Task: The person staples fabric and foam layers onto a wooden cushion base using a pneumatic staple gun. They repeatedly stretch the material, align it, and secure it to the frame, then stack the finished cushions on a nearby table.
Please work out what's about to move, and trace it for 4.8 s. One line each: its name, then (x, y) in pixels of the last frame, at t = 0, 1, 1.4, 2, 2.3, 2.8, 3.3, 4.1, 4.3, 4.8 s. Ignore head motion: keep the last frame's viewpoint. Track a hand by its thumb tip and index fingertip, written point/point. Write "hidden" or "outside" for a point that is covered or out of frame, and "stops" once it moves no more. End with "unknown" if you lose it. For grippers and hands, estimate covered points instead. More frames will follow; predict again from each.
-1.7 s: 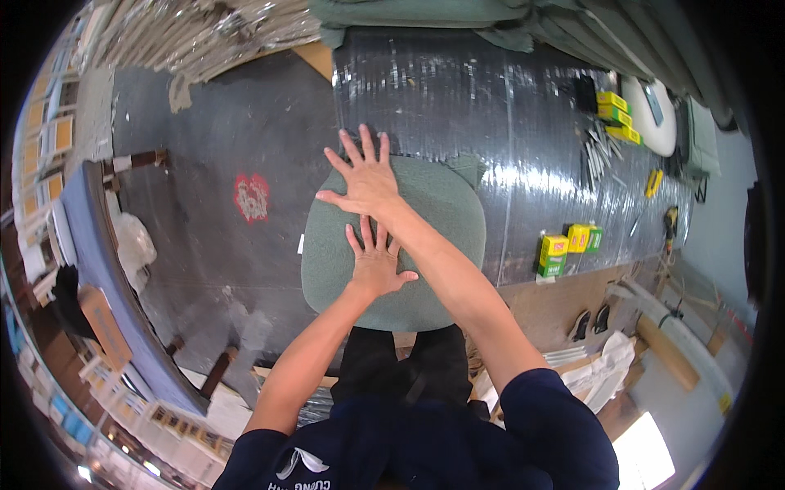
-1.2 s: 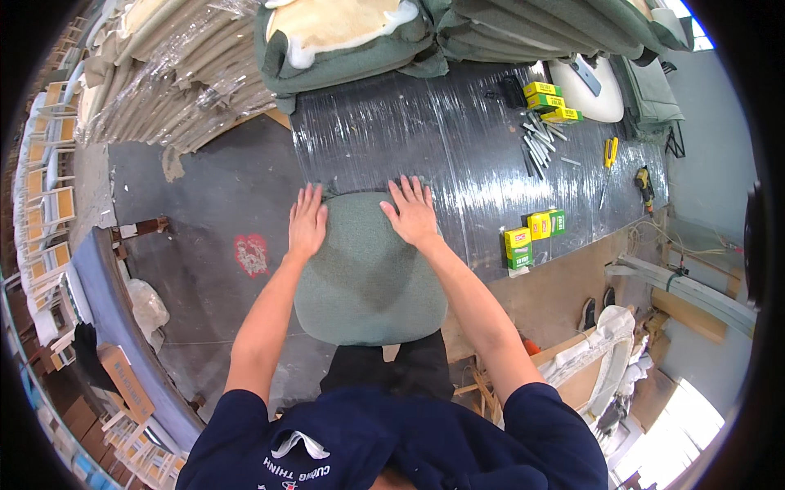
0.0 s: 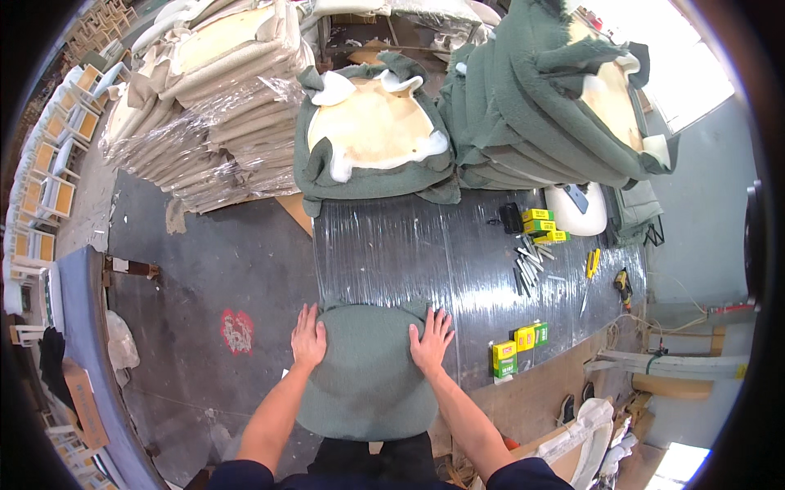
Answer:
green upholstered seat cushion: (368, 371) (373, 349) (371, 360) (389, 308) (379, 297) (307, 314) (373, 362) (390, 134) stops
left hand: (321, 325)/(311, 306) (284, 395)/(299, 395) (289, 393)/(277, 374) (286, 355)/(250, 314) (274, 346)/(259, 309) (418, 381)/(466, 353) (238, 393)/(268, 376) (209, 256)/(195, 221) (284, 361)/(286, 344) (352, 355)/(357, 340)
right hand: (411, 327)/(433, 309) (431, 394)/(429, 386) (457, 387)/(461, 376) (485, 346)/(517, 315) (469, 336)/(506, 304) (405, 342)/(452, 304) (494, 387)/(479, 365) (518, 194)/(527, 187) (423, 336)/(426, 324) (484, 433)/(487, 427)

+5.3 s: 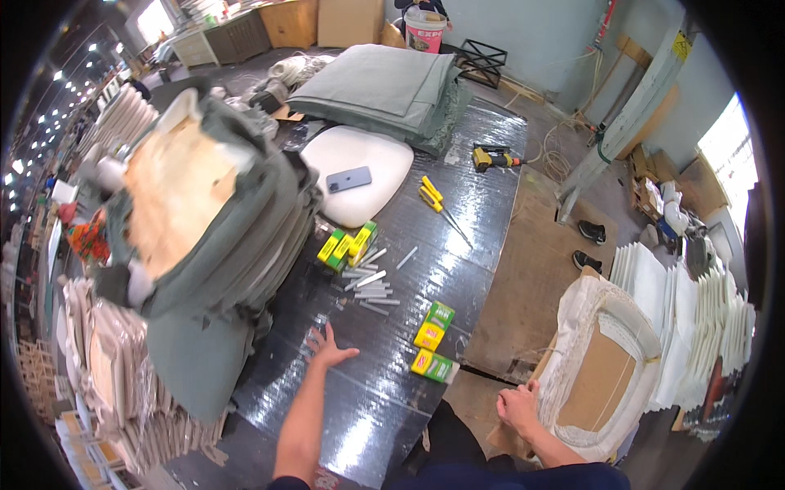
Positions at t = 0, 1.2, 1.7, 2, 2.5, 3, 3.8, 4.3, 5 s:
green fabric sheet: (378, 78) (353, 79) (353, 77) (356, 77) (319, 54) hidden outside hidden hidden
left hand: (359, 351)/(324, 323) (385, 342)/(329, 341) (386, 342)/(329, 340) (386, 343)/(329, 339) (350, 340)/(342, 335) outside/(392, 468) outside outside outside
right hand: (501, 400)/(501, 397) (411, 115)/(411, 116) (410, 113)/(410, 114) (413, 117)/(412, 117) (401, 134)/(400, 130) outside (538, 453)/(561, 437) (562, 445)/(578, 432) outside

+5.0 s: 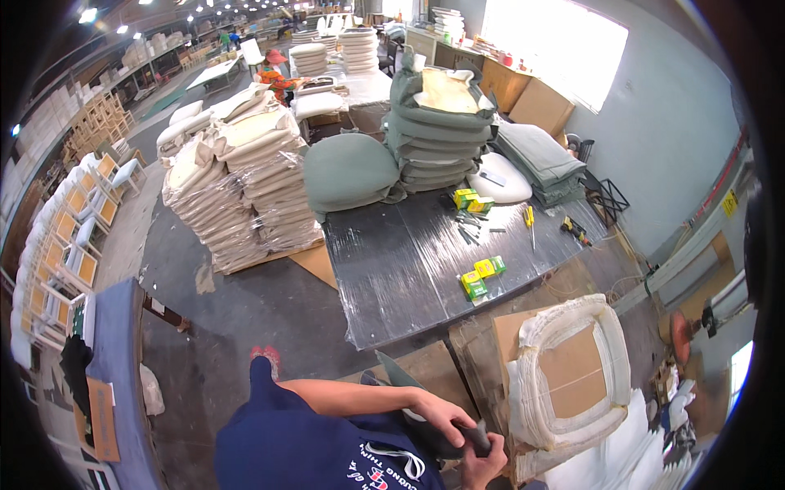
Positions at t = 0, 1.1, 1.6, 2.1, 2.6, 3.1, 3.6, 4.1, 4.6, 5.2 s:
green fabric sheet: (435, 423) (471, 441) (474, 362) (527, 318) (514, 378) (495, 390) (486, 404) (502, 378) (487, 385) (533, 419)
left hand: (455, 448)/(473, 438) (464, 339)/(464, 340) (534, 287)/(534, 293) (533, 317)/(532, 316) (541, 368)/(537, 369) (534, 350)/(533, 354) (538, 347)/(536, 352) (537, 337)/(534, 342) (536, 339)/(535, 343) (529, 321)/(524, 323)
right hand: (470, 441)/(486, 434) outside (545, 453)/(539, 451) (497, 415)/(484, 410) (494, 385)/(515, 380) (480, 412)/(467, 420) (458, 462)/(461, 463) (457, 442)/(465, 443) (460, 447)/(466, 447) (557, 489)/(565, 487)

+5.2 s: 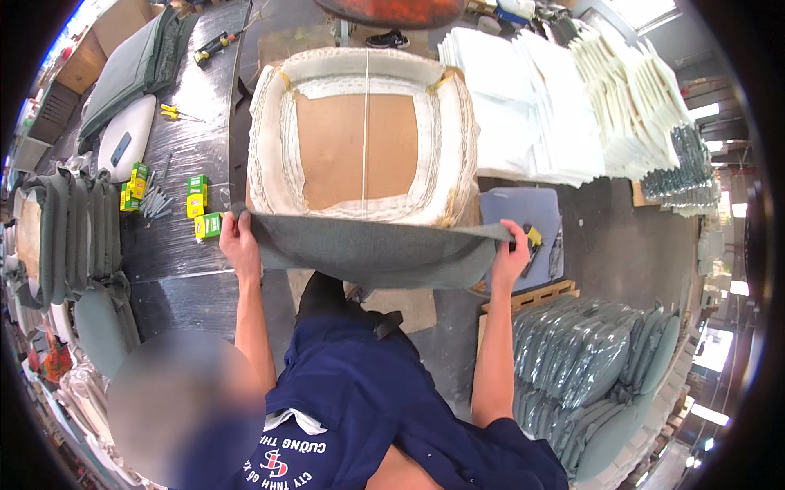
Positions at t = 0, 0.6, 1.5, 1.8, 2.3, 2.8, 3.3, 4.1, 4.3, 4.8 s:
green fabric sheet: (374, 251) (361, 194) (358, 153) (364, 148) (361, 159) (361, 158) (362, 171) (356, 164) stops
left hand: (242, 213)/(244, 219) (253, 124)/(252, 127) (285, 49)/(281, 54) (285, 47)/(283, 47) (368, 61)/(367, 54) (281, 96)/(271, 80) (257, 93)/(259, 102) (248, 118)/(252, 130) (228, 132)/(233, 141) (232, 181)/(235, 181)
right hand: (501, 233)/(504, 223) (482, 147)/(490, 150) (480, 80)/(490, 87) (475, 72)/(489, 78) (377, 67)/(385, 59) (460, 127)/(474, 121) (476, 132)/(486, 150) (474, 127)/(472, 142) (478, 130)/(477, 138) (468, 281)/(466, 283)

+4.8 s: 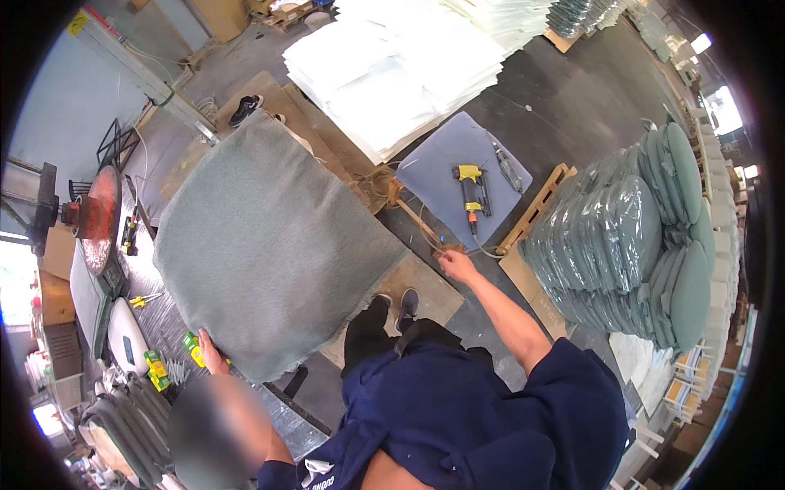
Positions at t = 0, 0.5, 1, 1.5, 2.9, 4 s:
green fabric sheet: (272, 245) (271, 226) (271, 257) hidden hidden (270, 243)
wooden seat base with white foam padding: (380, 110) (380, 110) (380, 110) (380, 116) (369, 85) (369, 70)
left hand: (202, 327)/(208, 322) (217, 202)/(205, 189) (190, 179)/(192, 187) (164, 206)/(165, 208) (171, 213)/(171, 214) (217, 153)/(237, 140)
right hand: (440, 259)/(443, 260) (429, 227)/(431, 231) (385, 165)/(389, 170) (409, 142)/(404, 150) (386, 112)/(388, 101) (474, 140)/(472, 118)

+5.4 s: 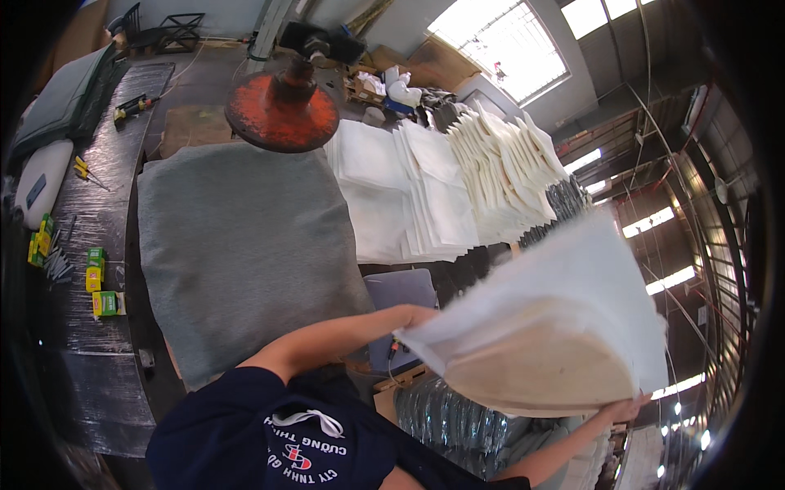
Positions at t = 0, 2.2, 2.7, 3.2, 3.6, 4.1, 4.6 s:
wooden seat base with white foam padding: (546, 343) (326, 190) (242, 214) (244, 236) (239, 233) stops
left hand: (457, 322)/(464, 320) (231, 187)/(225, 174) (161, 230)/(154, 218) (167, 261)/(164, 254) (165, 260)/(169, 261) (175, 273)/(168, 284) (175, 276)/(176, 274)
right hand: (640, 387)/(641, 387) (416, 206)/(417, 192) (329, 227)/(326, 214) (322, 253)/(323, 242) (320, 249)/(324, 238) (273, 239)/(271, 232) (293, 257)/(288, 254)

